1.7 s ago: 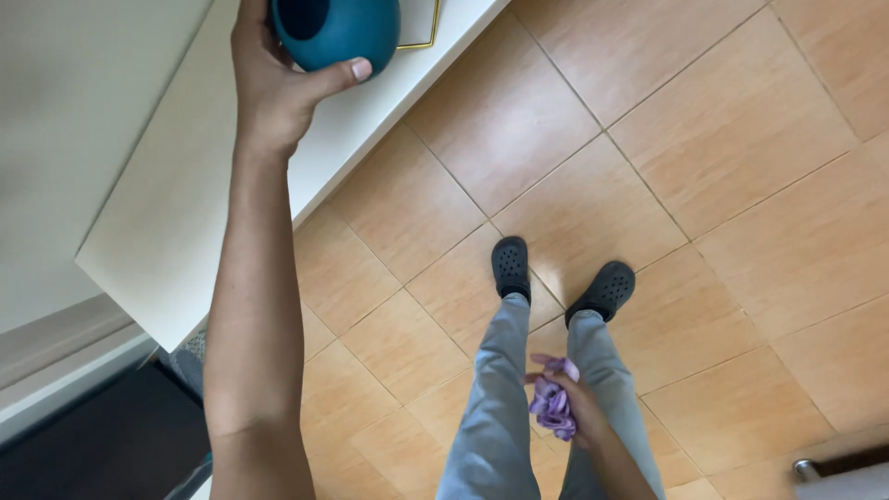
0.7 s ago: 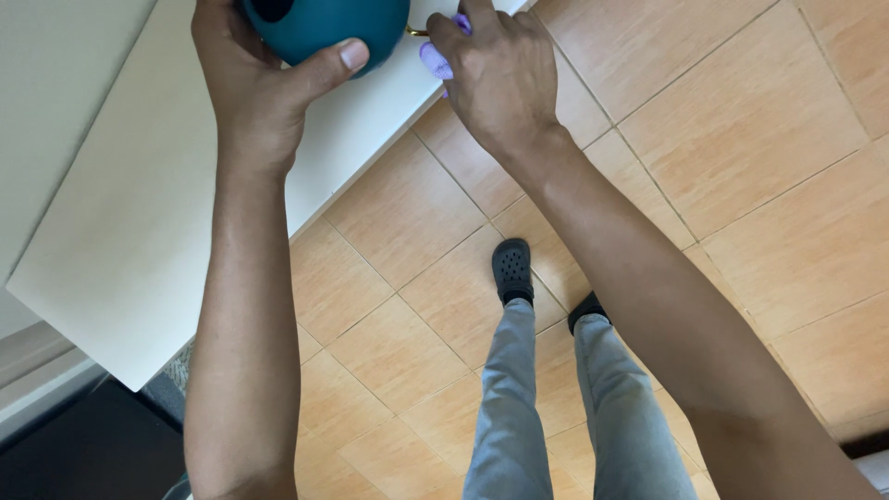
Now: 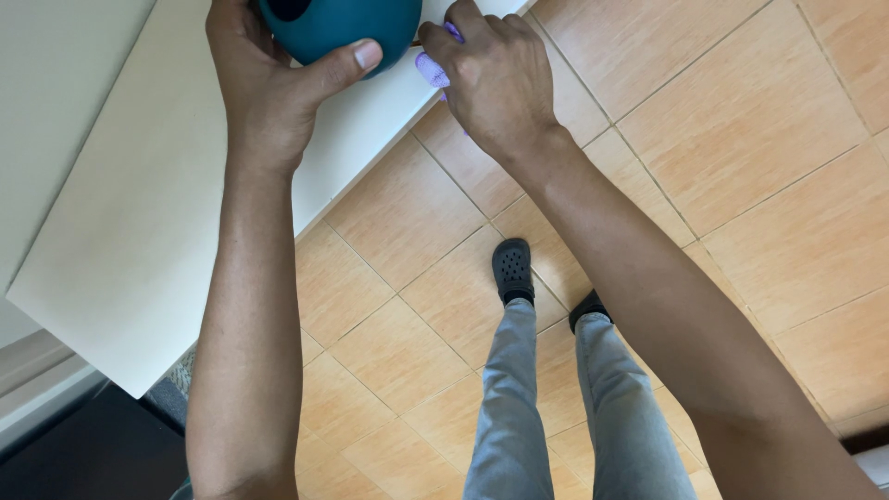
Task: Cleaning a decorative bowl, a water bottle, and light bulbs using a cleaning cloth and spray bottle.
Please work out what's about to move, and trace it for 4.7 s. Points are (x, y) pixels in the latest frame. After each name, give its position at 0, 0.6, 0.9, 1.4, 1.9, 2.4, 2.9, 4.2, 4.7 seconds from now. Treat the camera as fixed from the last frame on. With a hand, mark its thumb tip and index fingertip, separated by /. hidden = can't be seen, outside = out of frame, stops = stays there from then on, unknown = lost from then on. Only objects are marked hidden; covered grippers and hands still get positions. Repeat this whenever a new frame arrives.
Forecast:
teal round decorative bowl: (340, 21) (358, 10) (366, 7) (354, 6) (346, 10) (344, 32) outside outside hidden
gold wire bowl stand: (418, 40) (436, 24) (422, 40) (422, 40) (412, 38) (407, 59) (397, 57) (397, 57) hidden
purple striped cleaning cloth: (435, 64) (431, 82) (471, 105) (477, 108) (439, 113) (437, 122) (531, 352) outside outside
left hand: (374, 67)/outside (396, 46)/outside (408, 52)/outside (404, 58)/outside (399, 56)/outside (399, 75)/outside (534, 321)/(509, 275) outside outside
right hand: (441, 53)/(431, 27) (436, 76)/(429, 45) (460, 102)/(464, 49) (462, 97)/(471, 55) (430, 113)/(418, 47) (428, 120)/(414, 51) (540, 312)/(532, 295) outside outside

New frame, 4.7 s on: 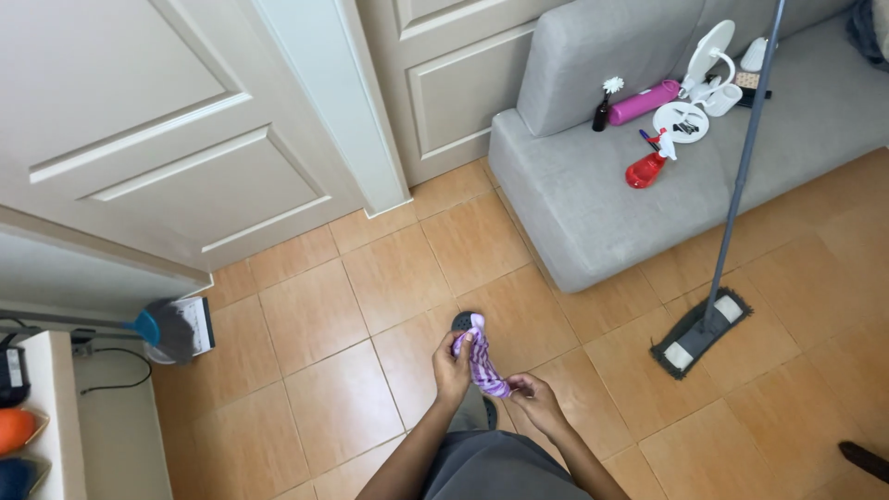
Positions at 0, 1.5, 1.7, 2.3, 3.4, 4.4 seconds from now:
purple striped cleaning cloth: (482, 361) (622, 197) (620, 193) (596, 180) (600, 284) (628, 161)
pink water bottle: (645, 101) (645, 101) (645, 101) (645, 101) (642, 104) (678, 84)
left hand: (468, 334)/(471, 336) (663, 220)/(648, 215) (632, 207)/(620, 208) (592, 185)/(587, 186) (600, 288)/(592, 290) (624, 162)/(607, 159)
right hand: (508, 392)/(504, 383) (648, 197)/(621, 207) (648, 181)/(617, 190) (645, 168)/(634, 174) (624, 101)/(619, 121) (708, 91)/(673, 112)

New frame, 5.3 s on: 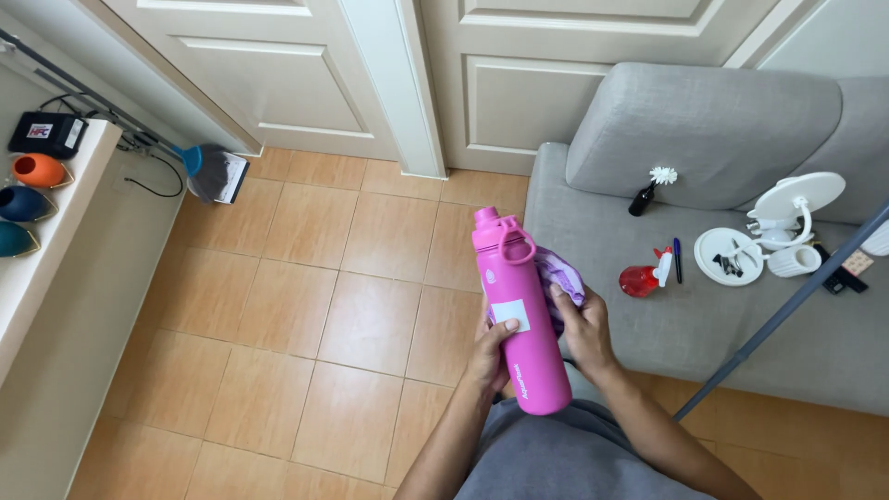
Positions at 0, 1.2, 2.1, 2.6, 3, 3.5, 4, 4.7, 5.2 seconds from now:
purple striped cleaning cloth: (558, 282) (624, 308) (571, 301) (605, 297) (597, 284) (645, 295) (532, 328) (447, 357) (497, 277)
pink water bottle: (520, 314) (590, 239) (507, 333) (530, 347) (565, 352) (619, 344) (549, 284) (413, 303) (474, 342)
left hand: (516, 321)/(511, 283) (596, 244)/(557, 214) (524, 349)/(500, 293) (530, 392)/(521, 304) (556, 396)/(554, 308) (608, 381)/(606, 298) (558, 339)/(513, 267) (433, 333)/(420, 276) (478, 354)/(485, 296)
right hand: (553, 289)/(540, 282) (602, 326)/(608, 284) (525, 316)/(545, 271) (593, 318)/(591, 272) (578, 303)/(586, 279) (621, 317)/(625, 281) (520, 361)/(515, 315) (442, 382)/(441, 327) (513, 311)/(520, 251)

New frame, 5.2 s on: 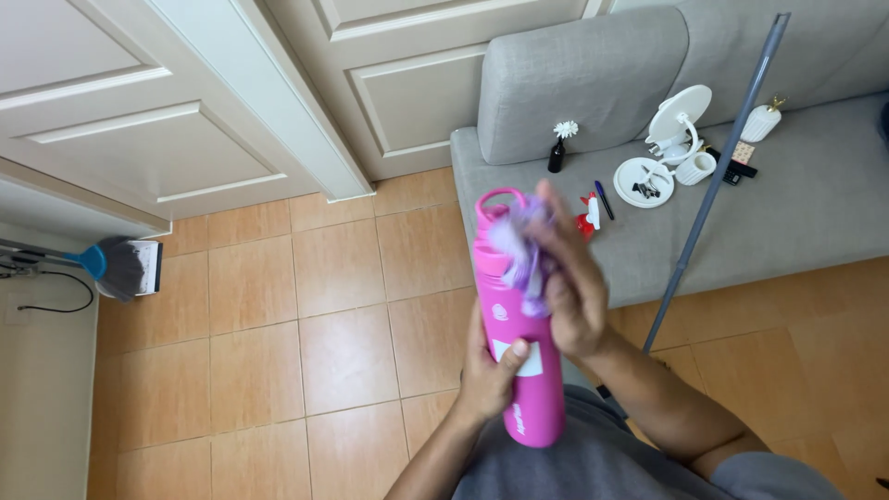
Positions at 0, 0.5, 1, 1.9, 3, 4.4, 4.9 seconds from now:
purple striped cleaning cloth: (528, 250) (608, 265) (736, 160) (653, 215) (543, 288) (652, 253) (543, 266)
pink water bottle: (518, 331) (577, 296) (670, 270) (616, 318) (513, 334) (599, 292) (523, 328)
left hand: (524, 343)/(505, 285) (586, 305)/(562, 258) (695, 284)/(652, 235) (587, 340)/(635, 288) (510, 345)/(519, 294) (631, 334)/(567, 250) (533, 377)/(486, 300)
right hand: (556, 280)/(543, 216) (619, 294)/(623, 236) (742, 141)/(737, 149) (675, 182)/(629, 186) (532, 321)/(528, 241) (643, 258)/(591, 226) (510, 265)/(509, 222)

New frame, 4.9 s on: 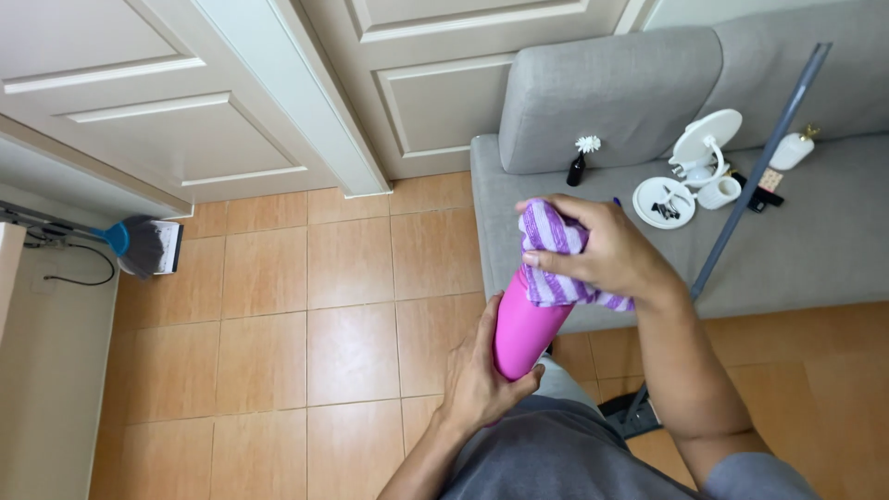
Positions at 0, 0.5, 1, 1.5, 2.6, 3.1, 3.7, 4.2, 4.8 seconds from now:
purple striped cleaning cloth: (557, 257) (673, 240) (636, 275) (757, 248) (574, 349) (556, 296) (688, 227) (662, 267) (535, 331)
pink water bottle: (531, 319) (512, 312) (590, 336) (671, 326) (536, 392) (529, 343) (640, 321) (627, 339) (502, 362)
left hand: (537, 370)/(494, 289) (529, 363)/(480, 283) (608, 374)/(559, 289) (698, 369)/(660, 272) (542, 440)/(519, 344) (566, 376)/(502, 311) (671, 372)/(604, 281) (658, 380)/(590, 293) (532, 406)/(480, 328)
right hand: (522, 253)/(524, 209) (719, 215)/(690, 174) (612, 307)/(596, 258) (742, 291)/(698, 240) (556, 361)/(544, 334) (538, 313)/(544, 267) (660, 233)/(632, 214) (648, 298)/(617, 276) (500, 379)/(544, 300)

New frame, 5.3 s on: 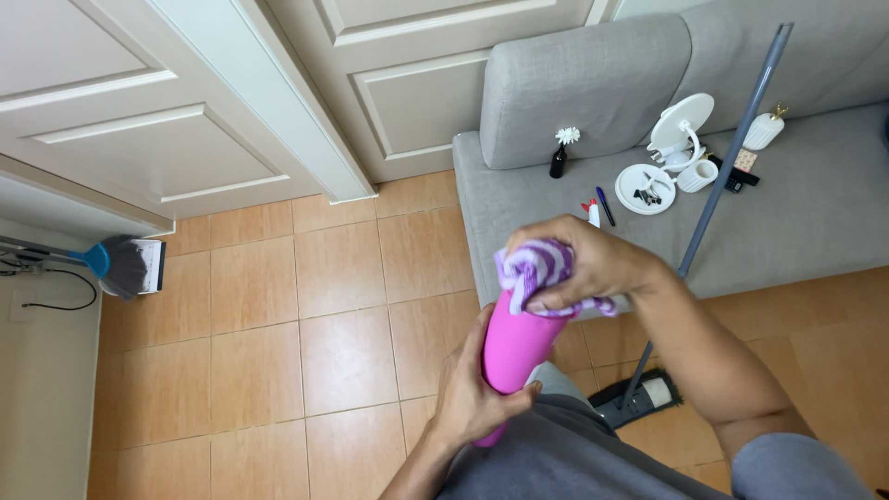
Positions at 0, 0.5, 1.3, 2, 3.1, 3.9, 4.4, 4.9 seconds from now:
purple striped cleaning cloth: (540, 275) (599, 264) (623, 226) (549, 210) (572, 252) (702, 236) (567, 360) (456, 305)
pink water bottle: (518, 344) (569, 272) (588, 238) (505, 258) (525, 321) (641, 316) (531, 327) (442, 363)
left hand: (536, 385)/(495, 298) (597, 309)/(551, 238) (618, 265)/(564, 214) (525, 318)/(496, 266) (548, 399)/(504, 308) (688, 394)/(589, 329) (586, 399)/(520, 342) (489, 435)/(402, 388)
right hand: (534, 317)/(510, 285) (586, 288)/(567, 237) (606, 238)/(582, 219) (531, 234)/(481, 219) (568, 268)/(560, 190) (692, 268)/(654, 181) (560, 389)/(532, 304) (439, 307)/(429, 251)

